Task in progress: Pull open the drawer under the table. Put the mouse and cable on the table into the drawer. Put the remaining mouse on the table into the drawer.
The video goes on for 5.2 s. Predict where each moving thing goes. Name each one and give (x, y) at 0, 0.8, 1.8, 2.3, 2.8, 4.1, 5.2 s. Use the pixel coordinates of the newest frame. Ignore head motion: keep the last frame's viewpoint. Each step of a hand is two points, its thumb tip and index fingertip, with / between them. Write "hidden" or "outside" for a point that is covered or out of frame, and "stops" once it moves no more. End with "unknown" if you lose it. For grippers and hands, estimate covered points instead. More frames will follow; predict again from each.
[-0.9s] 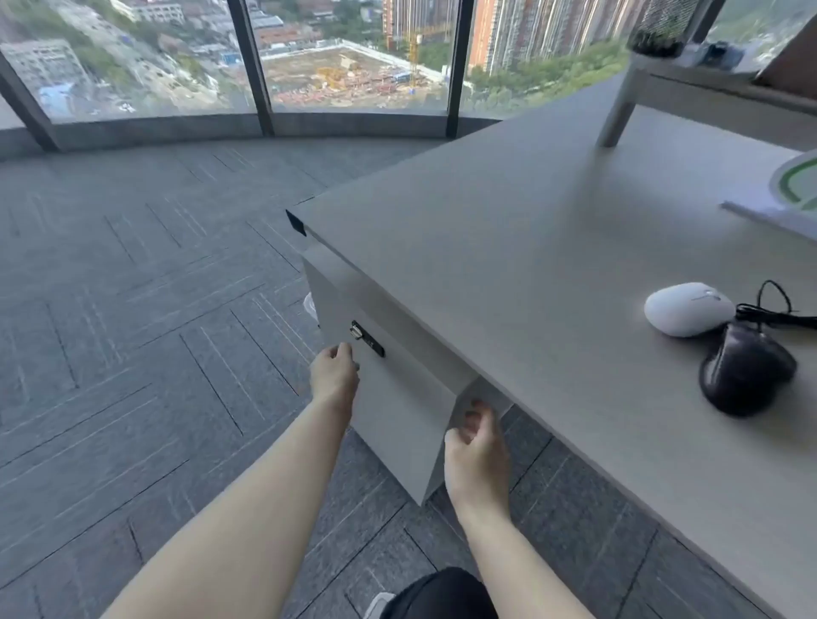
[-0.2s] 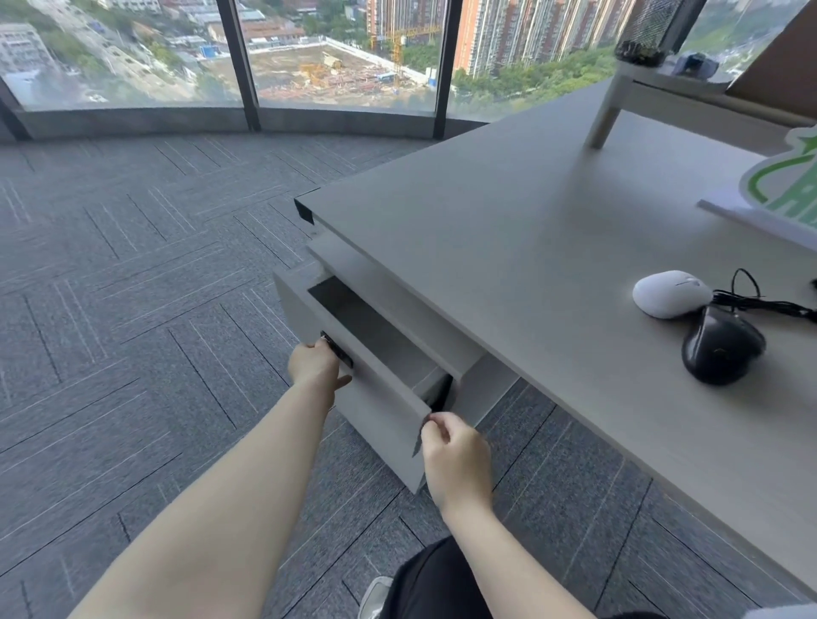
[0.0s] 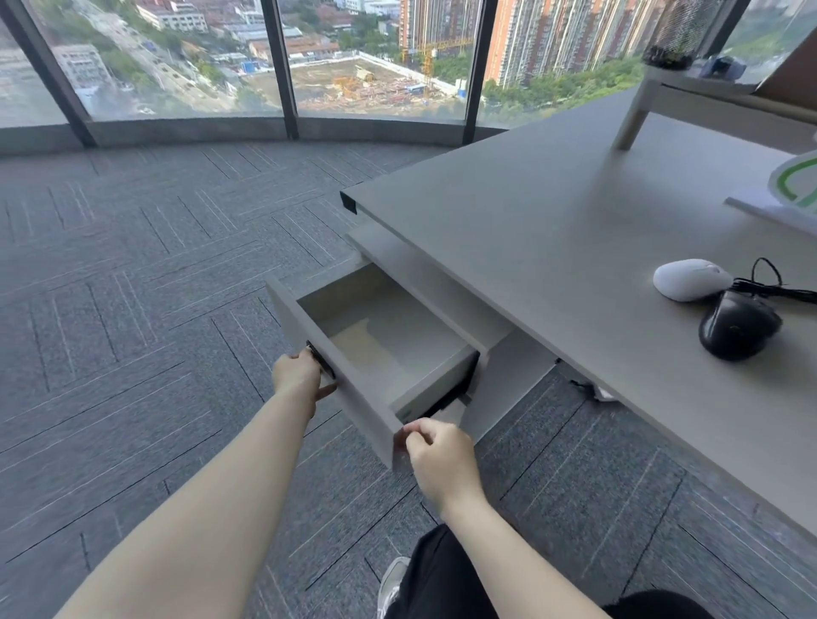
grey top drawer: (370, 351) (341, 378) stops
white wireless mouse: (692, 279) (692, 279) (683, 255) (374, 253) (313, 359) hidden (308, 386)
black wired mouse: (739, 325) (739, 325) (774, 307) (564, 206) (382, 342) (397, 373) (397, 373)
black wired mouse: hidden outside outside outside hidden outside (299, 275)
flat white wireless mouse: hidden outside outside outside hidden outside (412, 316)
left hand: (309, 352)/(315, 356) (230, 334)/(224, 312) (694, 272)/(674, 238) (394, 260)/(364, 235) (323, 365)/(301, 352) outside (321, 288)/(293, 251)
right hand: (415, 438)/(393, 446) (407, 426)/(388, 403) (752, 321)/(759, 289) (539, 220)/(549, 157) (377, 352)/(376, 331) outside (396, 331)/(414, 294)

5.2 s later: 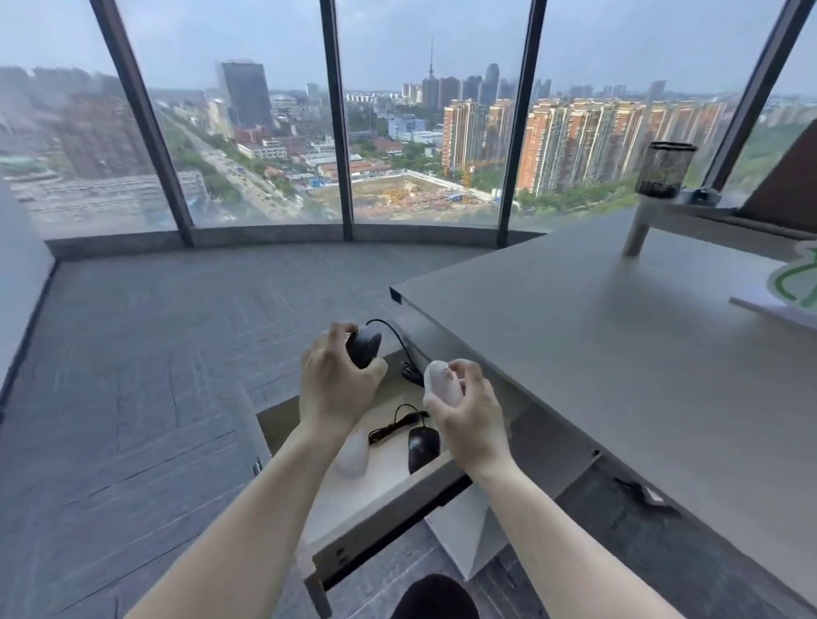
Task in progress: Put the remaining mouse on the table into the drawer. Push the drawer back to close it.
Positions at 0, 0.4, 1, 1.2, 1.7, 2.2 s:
grey top drawer: (370, 466) (370, 466) (370, 466) (370, 466) (367, 447) (399, 426)
black wired mouse: (361, 347) (319, 416) (316, 472) (315, 492) stops
flat white wireless mouse: (443, 384) (379, 441) (376, 480) stops
left hand: (375, 358)/(357, 330) (328, 428)/(314, 404) (332, 465)/(325, 457) (309, 429)/(312, 423) (256, 504)/(274, 486) (332, 466)/(345, 445)
right hand: (430, 394)/(445, 366) (374, 446)/(385, 422) (379, 441)/(379, 435) (370, 459)/(370, 466) (272, 600)/(309, 566) (370, 519)/(388, 521)

